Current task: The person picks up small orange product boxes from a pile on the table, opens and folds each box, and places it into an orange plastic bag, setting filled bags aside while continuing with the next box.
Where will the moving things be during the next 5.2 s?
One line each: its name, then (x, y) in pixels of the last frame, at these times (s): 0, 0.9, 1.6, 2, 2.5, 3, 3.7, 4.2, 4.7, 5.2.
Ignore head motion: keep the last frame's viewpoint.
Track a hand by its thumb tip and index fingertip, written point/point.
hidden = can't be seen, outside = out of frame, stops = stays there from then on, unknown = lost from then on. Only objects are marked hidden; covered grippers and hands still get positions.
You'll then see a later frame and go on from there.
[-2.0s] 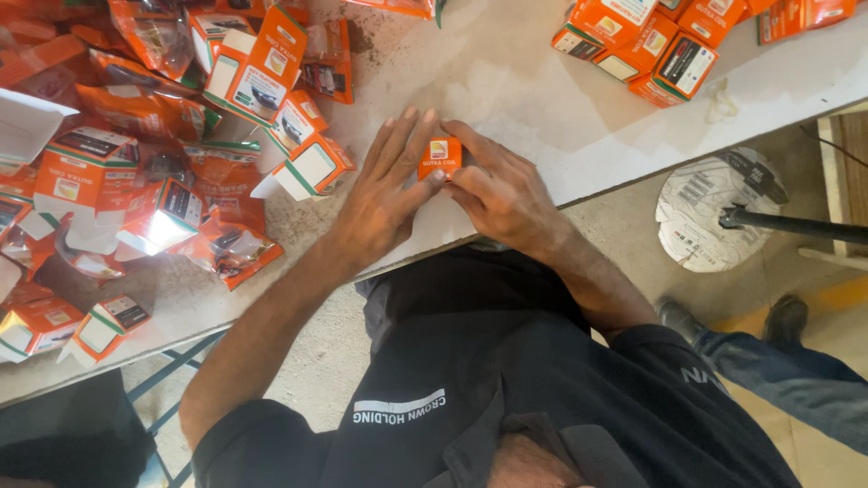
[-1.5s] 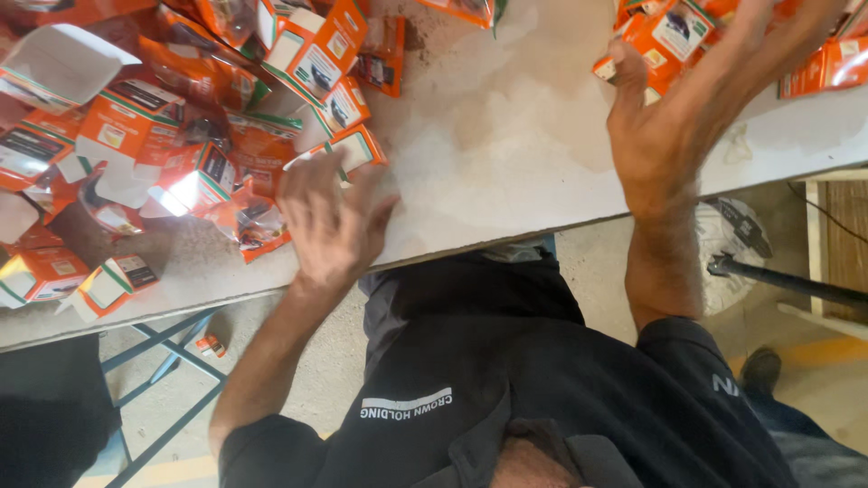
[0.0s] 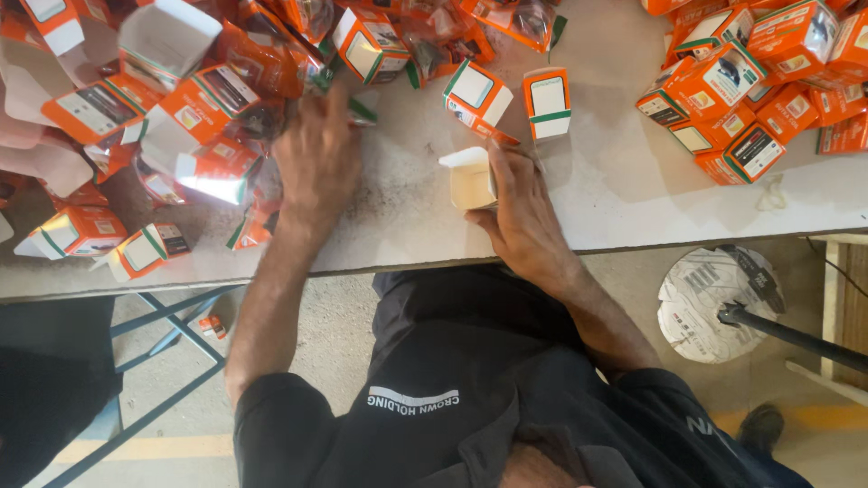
small orange product box: (475, 182) (492, 174) (489, 176) (487, 178) (492, 193) (496, 200) hidden hidden hidden hidden
small orange product box: (479, 96) (479, 96) (479, 96) (479, 96) (479, 96) (479, 96) (486, 96) (498, 184) (511, 185) (502, 181)
orange and clear plastic parts pouch: (346, 111) (493, 191) (486, 182) (484, 182) hidden hidden hidden hidden hidden hidden
orange and clear plastic parts pouch: (441, 45) (441, 45) (441, 45) (441, 45) (441, 45) (441, 45) (441, 45) (448, 40) (492, 208) (503, 187)
left hand: (350, 128)/(340, 84) (496, 198)/(493, 172) (491, 168)/(496, 144) (471, 167)/(478, 165) (481, 225)/(488, 193) (466, 235)/(462, 221) (477, 132)/(507, 79) (446, 74)/(452, 33) (473, 208)/(473, 196) (506, 203)/(514, 168)
right hand: (472, 216)/(501, 144) (488, 218)/(509, 169) (488, 208)/(507, 164) (492, 206)/(492, 173) (499, 206)/(519, 194) (483, 218)/(501, 173) (523, 218)/(542, 157) (489, 211)/(510, 154) (502, 207)/(509, 161) (510, 201)/(518, 159)

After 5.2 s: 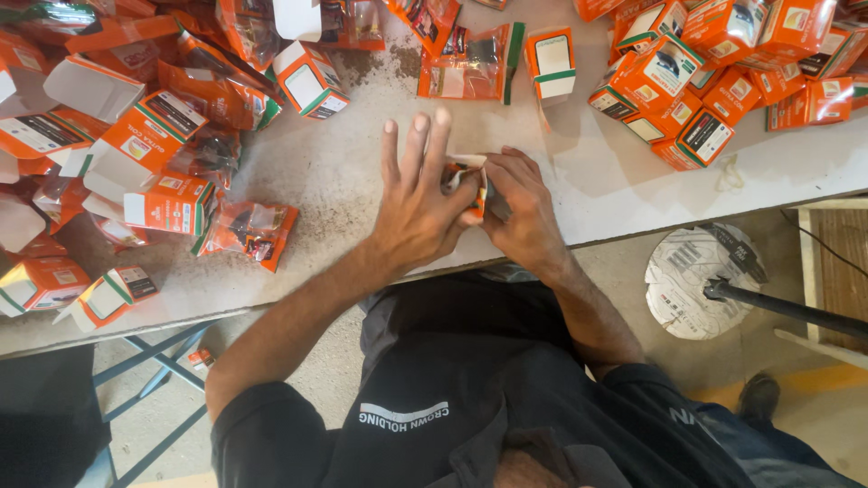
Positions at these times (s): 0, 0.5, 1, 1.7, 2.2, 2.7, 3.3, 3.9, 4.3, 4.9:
small orange product box: (552, 64) (552, 64) (552, 64) (552, 64) (552, 64) (552, 64) (536, 153) (497, 176) (465, 167) (452, 176)
orange and clear plastic parts pouch: (469, 65) (469, 65) (469, 65) (469, 65) (469, 65) (469, 65) (469, 65) (443, 83) (463, 187) (454, 174)
left hand: (475, 208)/(478, 173) (463, 170)/(453, 160) (452, 170)/(459, 172) (449, 210)/(464, 181) (455, 212)/(452, 202) (448, 205)/(449, 174) (520, 150)/(526, 128) (429, 129)/(457, 86) (448, 196)/(467, 174) (452, 166)/(446, 157)
right hand: (481, 205)/(482, 163) (461, 205)/(487, 157) (467, 205)/(466, 174) (477, 205)/(481, 181) (468, 207)/(480, 183) (480, 206)/(491, 162) (533, 172)/(548, 110) (481, 202)/(502, 155) (475, 199)/(477, 156) (462, 202)/(477, 156)

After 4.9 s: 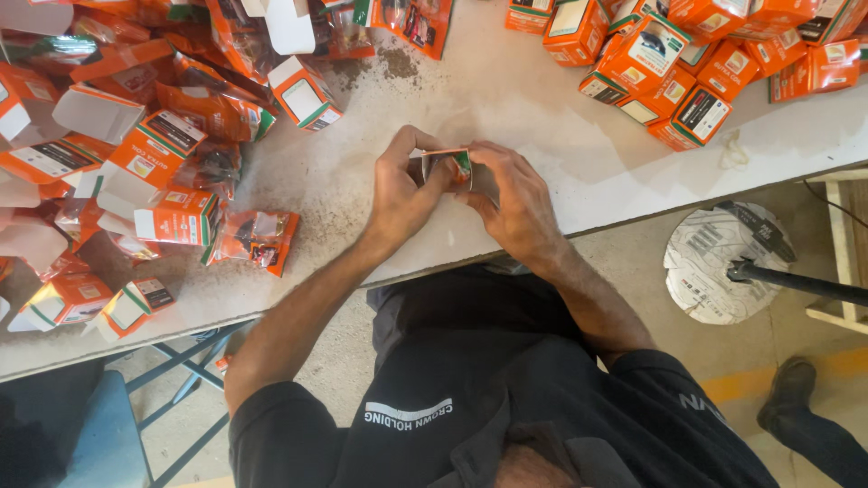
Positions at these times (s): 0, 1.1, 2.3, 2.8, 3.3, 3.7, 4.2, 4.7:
small orange product box: (448, 169) (465, 170) hidden hidden hidden hidden hidden hidden
small orange product box: hidden hidden hidden (509, 111) (483, 159) (483, 170) (475, 162) (464, 166)
orange and clear plastic parts pouch: (408, 20) (408, 20) (408, 20) (408, 20) (438, 31) (465, 190) (476, 170) (467, 170)
left hand: (450, 160)/(444, 151) (450, 185)/(463, 154) (472, 30)/(462, 6) (488, 83)/(499, 61) (419, 47)/outside (450, 202)/(431, 205) (481, 175)/(472, 161) (464, 154)/(461, 149)
right hand: (462, 196)/(473, 148) (473, 192)/(479, 158) (552, 84)/(665, 16) (520, 157)/(559, 74) (475, 190)/(493, 130) (468, 195)/(479, 147) stops

